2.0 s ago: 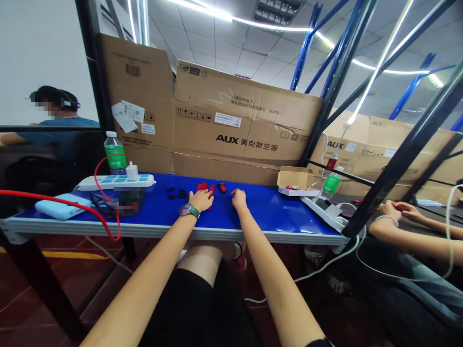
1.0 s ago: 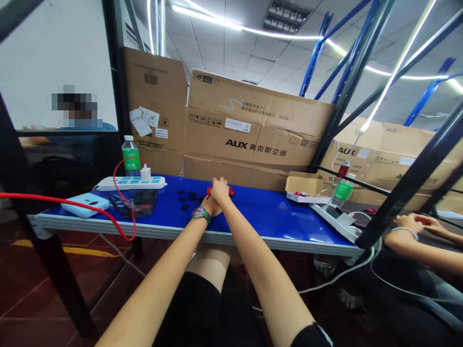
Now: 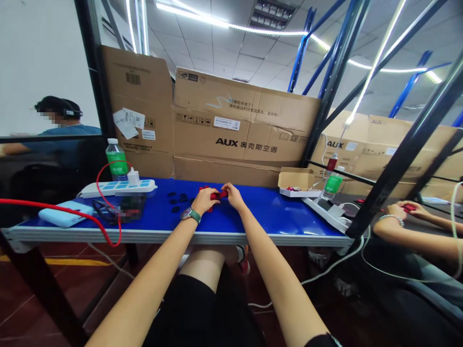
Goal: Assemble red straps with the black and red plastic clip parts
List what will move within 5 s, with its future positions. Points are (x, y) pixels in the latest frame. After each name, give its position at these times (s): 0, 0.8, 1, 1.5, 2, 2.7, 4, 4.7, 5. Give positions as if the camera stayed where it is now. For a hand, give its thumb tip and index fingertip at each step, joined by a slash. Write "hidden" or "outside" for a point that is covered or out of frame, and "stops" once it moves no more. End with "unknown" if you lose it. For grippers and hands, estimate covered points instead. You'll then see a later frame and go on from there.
red strap: (219, 195) (220, 192) (220, 191) (223, 191) (216, 191) (210, 186) stops
left hand: (219, 201)/(220, 193) (218, 195)/(219, 189) (217, 195)/(218, 188) (216, 195)/(217, 189) (214, 195)/(218, 188) (197, 182)/(196, 181) stops
right hand: (228, 191)/(222, 190) (227, 187)/(229, 190) (228, 185)/(228, 190) (235, 182)/(233, 184) (217, 197)/(216, 189) (225, 196)/(226, 191) (221, 195)/(221, 193) (229, 194)/(225, 191) (223, 195)/(218, 195)

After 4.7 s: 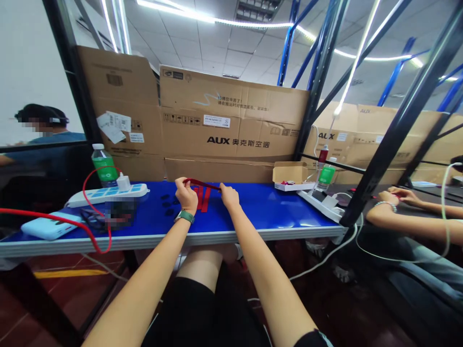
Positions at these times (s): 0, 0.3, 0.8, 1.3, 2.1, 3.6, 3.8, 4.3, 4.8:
red strap: (203, 184) (201, 186) (198, 193) (212, 207) (218, 194) hidden hidden hidden hidden
bunch of red straps: (202, 199) (202, 199) (202, 199) (202, 199) (208, 193) (215, 196) stops
left hand: (186, 182)/(187, 180) (184, 181)/(185, 180) (189, 180)/(189, 178) (202, 194)/(205, 194) (218, 205)/(218, 199) (202, 186)/(205, 183) (209, 192)/(212, 187) (212, 205)/(215, 199) (210, 202)/(214, 199)

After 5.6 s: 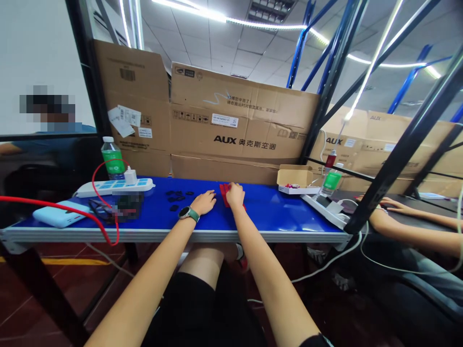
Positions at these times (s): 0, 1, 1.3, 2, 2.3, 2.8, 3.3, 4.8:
red strap: hidden (216, 188) (226, 186) (234, 177) (226, 178) (226, 183) (226, 182) hidden
black plastic buckle: hidden hidden (215, 196) (214, 199) (212, 191) (202, 192) hidden hidden
left hand: (214, 199)/(217, 195) (201, 198)/(208, 196) (209, 197)/(220, 196) (216, 202)/(216, 199) (214, 195)/(217, 189) (202, 196)/(204, 192) (195, 197)/(193, 195) unknown
right hand: (231, 189)/(228, 186) (224, 192)/(219, 186) (233, 185)/(226, 178) (235, 180)/(232, 174) (228, 180)/(225, 176) (227, 180)/(224, 179) (228, 181)/(225, 180) unknown

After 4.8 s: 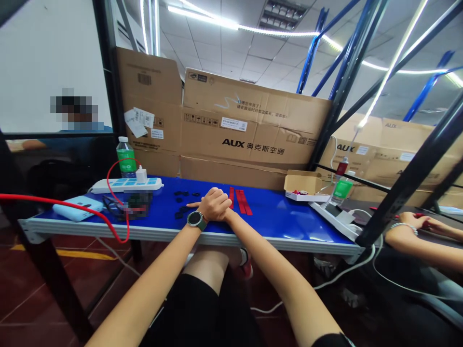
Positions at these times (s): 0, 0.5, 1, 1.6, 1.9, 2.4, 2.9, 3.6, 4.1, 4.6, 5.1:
red strap: hidden hidden hidden (232, 194) (249, 183) (225, 186) (228, 191) (228, 194) (226, 193) stops

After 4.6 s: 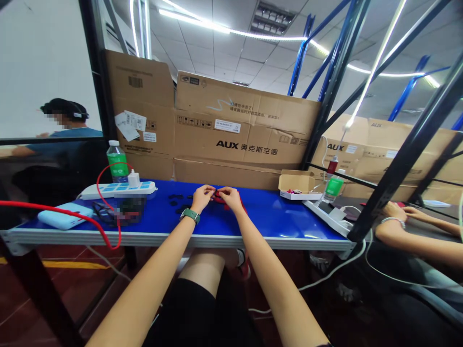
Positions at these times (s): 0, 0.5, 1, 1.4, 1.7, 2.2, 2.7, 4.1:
red strap: (219, 194) (218, 193) (216, 190) (214, 192) (209, 199) (209, 196) (186, 207) (208, 181)
small black plastic slider: (216, 191) (216, 191) (218, 191) (219, 192) (217, 202) (220, 197) (192, 205) hidden
left hand: (217, 191)/(215, 190) (216, 192)/(215, 190) (212, 189)/(209, 185) (207, 190)/(209, 187) (200, 192)/(203, 186) (192, 190)/(196, 183) (221, 200)/(224, 191) (210, 182)/(208, 181)
right hand: (219, 193)/(217, 192) (214, 197)/(215, 188) (215, 195)/(216, 188) (213, 194)/(214, 188) (216, 202)/(214, 198) (219, 194)/(219, 190) (224, 194)/(223, 186) (214, 200)/(212, 200)

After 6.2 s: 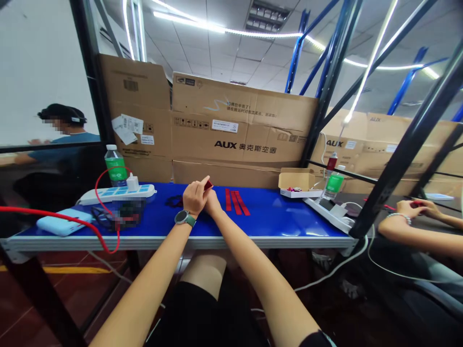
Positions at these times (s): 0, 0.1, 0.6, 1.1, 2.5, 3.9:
red strap: (208, 185) (205, 182) (211, 191) (210, 191) (212, 195) (221, 200)
black plastic clip: hidden (210, 183) (218, 188) (217, 189) (216, 193) (210, 202)
left hand: (211, 188)/(208, 177) (209, 186)/(206, 176) (215, 193)/(212, 187) (215, 193)/(212, 191) (217, 198)/(217, 191) (212, 205)/(213, 201)

